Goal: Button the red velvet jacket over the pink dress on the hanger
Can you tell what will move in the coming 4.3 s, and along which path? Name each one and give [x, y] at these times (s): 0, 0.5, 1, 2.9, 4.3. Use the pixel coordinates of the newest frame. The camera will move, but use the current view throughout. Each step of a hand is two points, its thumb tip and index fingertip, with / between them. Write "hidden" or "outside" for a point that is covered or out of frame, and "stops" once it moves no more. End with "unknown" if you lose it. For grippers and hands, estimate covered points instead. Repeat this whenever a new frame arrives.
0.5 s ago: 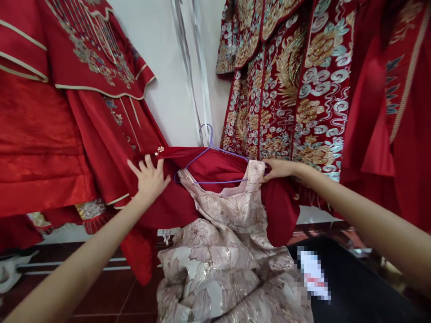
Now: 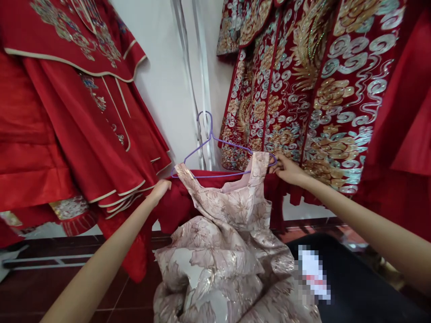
red velvet jacket: [209, 184] [176, 229] stops
left hand: [171, 186]/[172, 182] [171, 179]/[168, 174] [185, 169]/[182, 167] unknown
right hand: [278, 174]/[272, 164] [267, 155]/[273, 142] [251, 157]/[254, 155] [292, 162]/[291, 163] [250, 151]/[252, 153]

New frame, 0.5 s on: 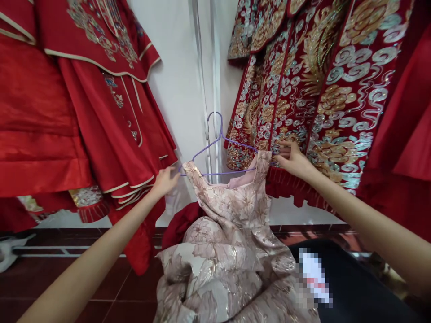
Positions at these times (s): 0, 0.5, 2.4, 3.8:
left hand: [180, 175]/[176, 170] [193, 166]/[190, 164] unknown
right hand: [273, 156]/[280, 144] [258, 158]/[260, 156] [299, 163]/[297, 164] [257, 151]/[258, 153]

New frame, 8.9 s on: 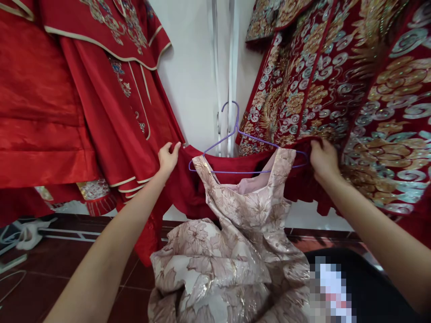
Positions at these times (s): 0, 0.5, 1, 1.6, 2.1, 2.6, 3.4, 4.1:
red velvet jacket: [234, 169] [238, 163] [239, 161] [240, 161] [240, 161] [240, 162] [236, 163] [240, 166]
left hand: [179, 142]/[176, 151] [208, 165]/[195, 152] [205, 164]/[195, 165] [206, 167]/[196, 165] [205, 167]/[197, 165] [205, 168]/[197, 165] [196, 147]/[189, 151] [216, 160]/[210, 164]
right hand: [313, 141]/[306, 137] [341, 143]/[325, 130] [360, 152]/[358, 146] [312, 195]/[325, 188] unknown

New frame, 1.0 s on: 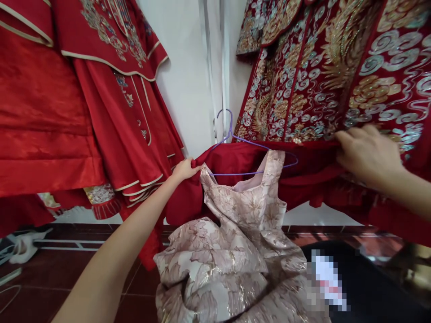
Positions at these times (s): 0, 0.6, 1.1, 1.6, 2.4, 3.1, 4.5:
red velvet jacket: [236, 161] [236, 162] [237, 162] [236, 163] [233, 163] [237, 167] [243, 186]
left hand: [204, 166]/[194, 167] [205, 168]/[196, 167] [205, 169]/[196, 167] [204, 169]/[197, 167] [196, 150]/[189, 154] [214, 161]/[209, 166] [230, 186]/[229, 180]
right hand: [338, 150]/[336, 145] [302, 189]/[313, 183] unknown

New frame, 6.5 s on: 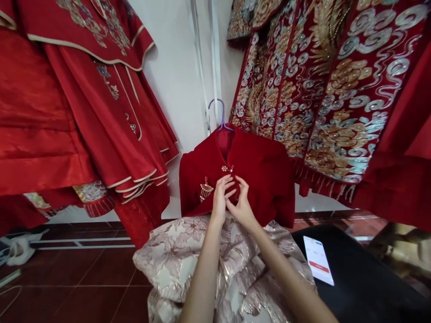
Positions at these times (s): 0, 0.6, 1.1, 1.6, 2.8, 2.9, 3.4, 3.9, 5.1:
left hand: [223, 180]/[229, 175] [227, 181]/[229, 174] [213, 189]/[205, 184] [210, 188]/[205, 181] [207, 185]/[205, 181] [207, 183]/[206, 180] [204, 178]/[208, 179] [204, 181]/[206, 179] [208, 206]/[208, 200]
right hand: [227, 196]/[237, 177] [228, 201]/[230, 190] [220, 205]/[220, 198] [212, 186]/[213, 181] [212, 185]/[208, 181] [213, 184]/[208, 180] [218, 180]/[214, 177] [215, 181]/[210, 178] [233, 199]/[230, 195]

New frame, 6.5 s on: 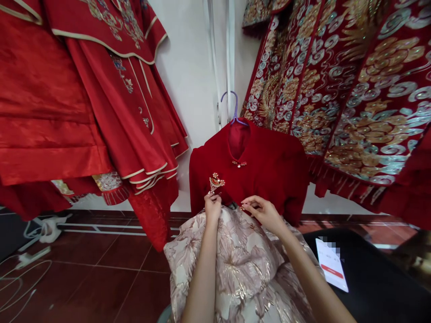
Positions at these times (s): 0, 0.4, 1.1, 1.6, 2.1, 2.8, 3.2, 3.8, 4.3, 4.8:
left hand: [218, 197]/[212, 192] [217, 201]/[215, 191] [223, 206]/[218, 193] [222, 206]/[222, 201] [226, 205]/[225, 200] [225, 205]/[225, 200] [222, 204]/[222, 200] [222, 206]/[225, 200] [230, 207]/[228, 204] [228, 205]/[227, 203]
right hand: [243, 205]/[242, 204] [257, 202]/[253, 198] [249, 203]/[245, 200] [238, 211]/[231, 206] [233, 201]/[228, 196] [231, 202]/[226, 198] [230, 202]/[225, 196] [235, 207]/[232, 200] stops

